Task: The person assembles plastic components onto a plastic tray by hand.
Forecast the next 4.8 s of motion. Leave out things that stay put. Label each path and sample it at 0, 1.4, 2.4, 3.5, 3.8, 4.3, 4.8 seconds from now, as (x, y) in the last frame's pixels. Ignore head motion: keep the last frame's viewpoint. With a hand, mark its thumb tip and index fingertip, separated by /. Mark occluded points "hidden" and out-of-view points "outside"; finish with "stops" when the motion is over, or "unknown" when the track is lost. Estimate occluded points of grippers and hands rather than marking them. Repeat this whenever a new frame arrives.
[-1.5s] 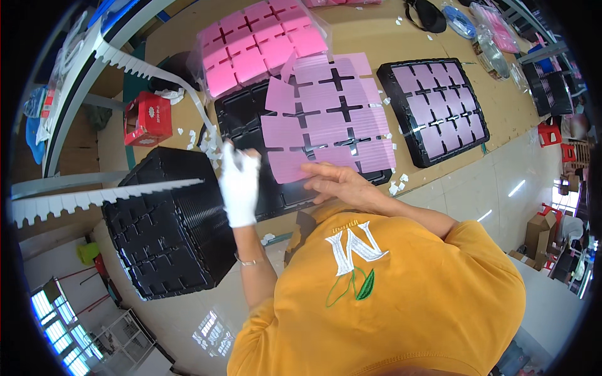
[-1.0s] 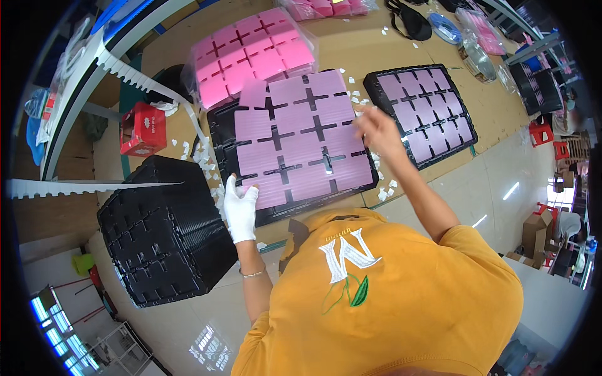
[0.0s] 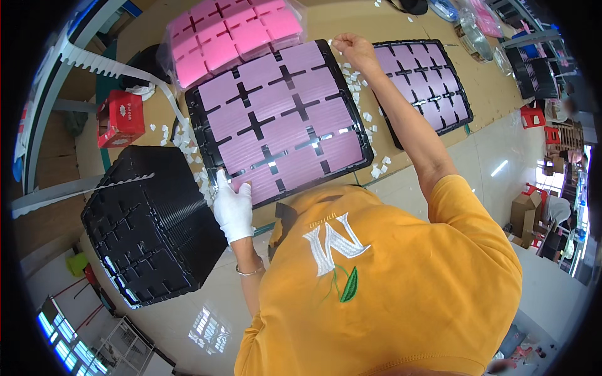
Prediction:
pink slotted foam sheet: (278, 118) (319, 24) (284, 76) (277, 119) (283, 119) (287, 121) (302, 114)
left hand: (247, 186)/(221, 170) (273, 69)/(327, 73) (199, 108)/(215, 109) (241, 187)/(212, 173) (246, 183)/(218, 167) (253, 189)/(229, 166) (324, 163)/(322, 144)
right hand: (333, 45)/(336, 44) outside (341, 74)/(343, 69) (349, 139)/(356, 116) (351, 139)/(360, 114) (362, 126)/(368, 107) (339, 179)/(332, 157)

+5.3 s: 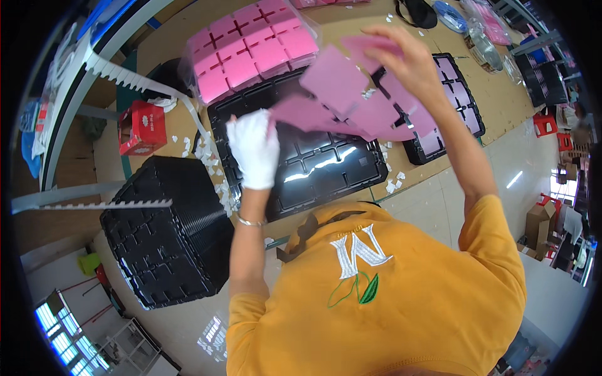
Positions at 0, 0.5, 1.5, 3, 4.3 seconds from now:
pink slotted foam sheet: (362, 96) (263, 20) (292, 133) (297, 131) (444, 102)
left hand: (269, 123)/(266, 110) (173, 70)/(177, 55) (251, 210)/(253, 200) (283, 212)/(262, 198) (243, 120)/(228, 112)
right hand: (373, 48)/(368, 29) (345, 11)/(343, 1) (374, 161)/(364, 155) (354, 188)/(359, 159) (322, 92)/(326, 77)

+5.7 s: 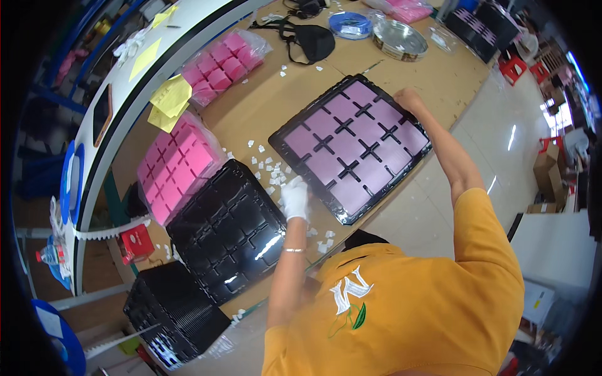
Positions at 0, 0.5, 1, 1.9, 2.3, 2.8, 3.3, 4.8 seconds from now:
white strip of adhesive tabs: (115, 230) (115, 230) (115, 230) (104, 234) (116, 275) (131, 278) (133, 267) (141, 276)
left hand: (300, 184)/(302, 178) (302, 181)/(299, 177) (256, 203)/(245, 195) (146, 246)/(147, 241) (168, 291)/(171, 287) (187, 285)/(192, 292) (184, 283)/(192, 286) (176, 288)/(186, 292)
right hand: (393, 99)/(394, 101) (388, 98)/(388, 101) (373, 106)/(373, 102) (110, 221)/(98, 215) (76, 175)/(73, 176) (176, 271)/(181, 271) (176, 277)/(182, 277) (163, 286)/(171, 283)

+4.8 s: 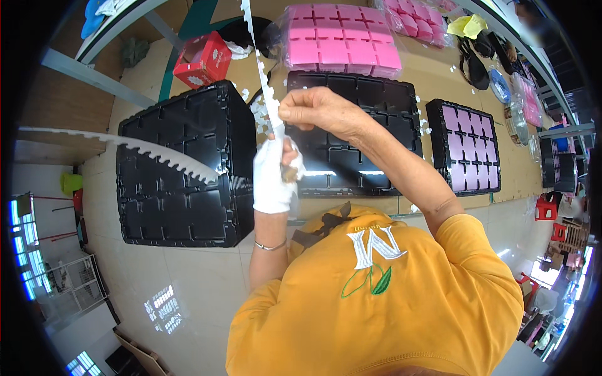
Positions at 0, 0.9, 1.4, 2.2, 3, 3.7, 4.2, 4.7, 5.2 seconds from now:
white strip of adhesive tabs: (262, 77) (252, 82) (249, 53) (238, 40) (242, 39) (261, 26) stops
small white adhesive tab: (276, 110) (306, 167) (306, 167) (306, 167) (306, 167) (306, 167) (306, 167) (303, 168) (301, 168)
small white adhesive tab: hidden hidden (262, 98) (404, 104) stops
small white adhesive tab: hidden hidden hidden hidden (257, 89) (408, 171) (400, 171) stops
left hand: (275, 134)/(285, 148) (257, 138)/(270, 144) (262, 138)/(274, 147) (263, 130)/(271, 138) (263, 135)/(269, 156) (293, 145)/(282, 126) (291, 177)/(290, 162) (291, 182)/(300, 166) (291, 175)/(296, 160)
right hand: (279, 115)/(282, 122) (296, 143)/(298, 136) (260, 102)/(264, 107) (406, 102)/(407, 100) (260, 88)/(262, 101) (405, 171)/(408, 166) (410, 179)/(404, 169) (407, 176)/(403, 160) (414, 175)/(408, 165)

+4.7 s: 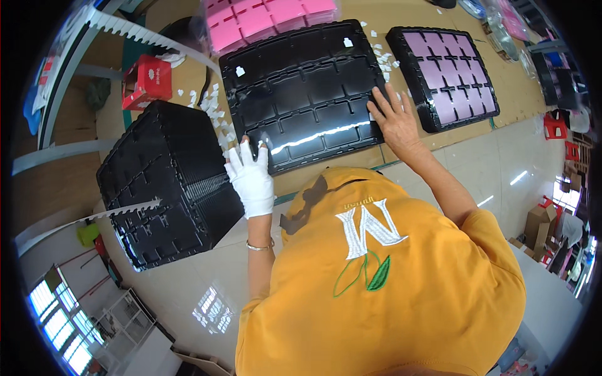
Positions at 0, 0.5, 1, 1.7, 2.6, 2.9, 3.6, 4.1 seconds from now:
left hand: (257, 165)/(261, 146) (255, 158)/(256, 142) (258, 152)/(254, 147) (258, 148)/(254, 143) (231, 156)/(228, 150) (215, 120)/(208, 107) (236, 76)/(232, 76) (236, 76)/(236, 72)
right hand: (382, 121)/(372, 105) (389, 118)/(379, 108) (377, 116)/(377, 112) (373, 109)/(374, 108) (405, 84)/(404, 73) (377, 55)/(375, 48) (353, 39)/(348, 38) (353, 44)/(349, 45)

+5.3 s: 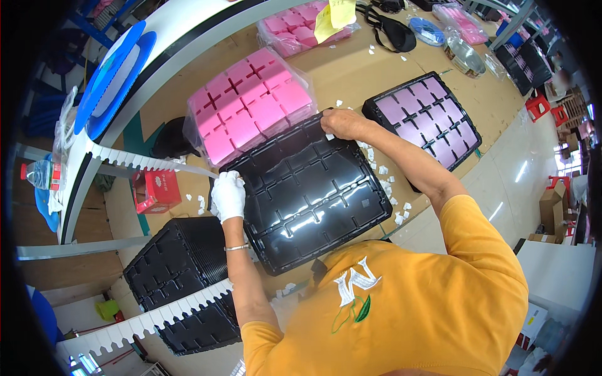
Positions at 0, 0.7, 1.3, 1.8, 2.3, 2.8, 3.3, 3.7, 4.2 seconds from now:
left hand: (237, 179)/(236, 177) (237, 179)/(236, 177) (237, 179)/(236, 177) (237, 177)/(235, 176) (235, 176)/(235, 176) (237, 175)/(236, 176) (237, 176)/(237, 175) (237, 175)/(236, 174) (226, 221)/(223, 213)
right hand: (329, 130)/(329, 130) (331, 133)/(329, 129) (333, 134)/(329, 132) (330, 128)/(332, 129) (342, 135)/(342, 131) (333, 127)/(336, 126) (331, 131)/(332, 128) (339, 140)/(338, 136) (379, 143)/(378, 134)

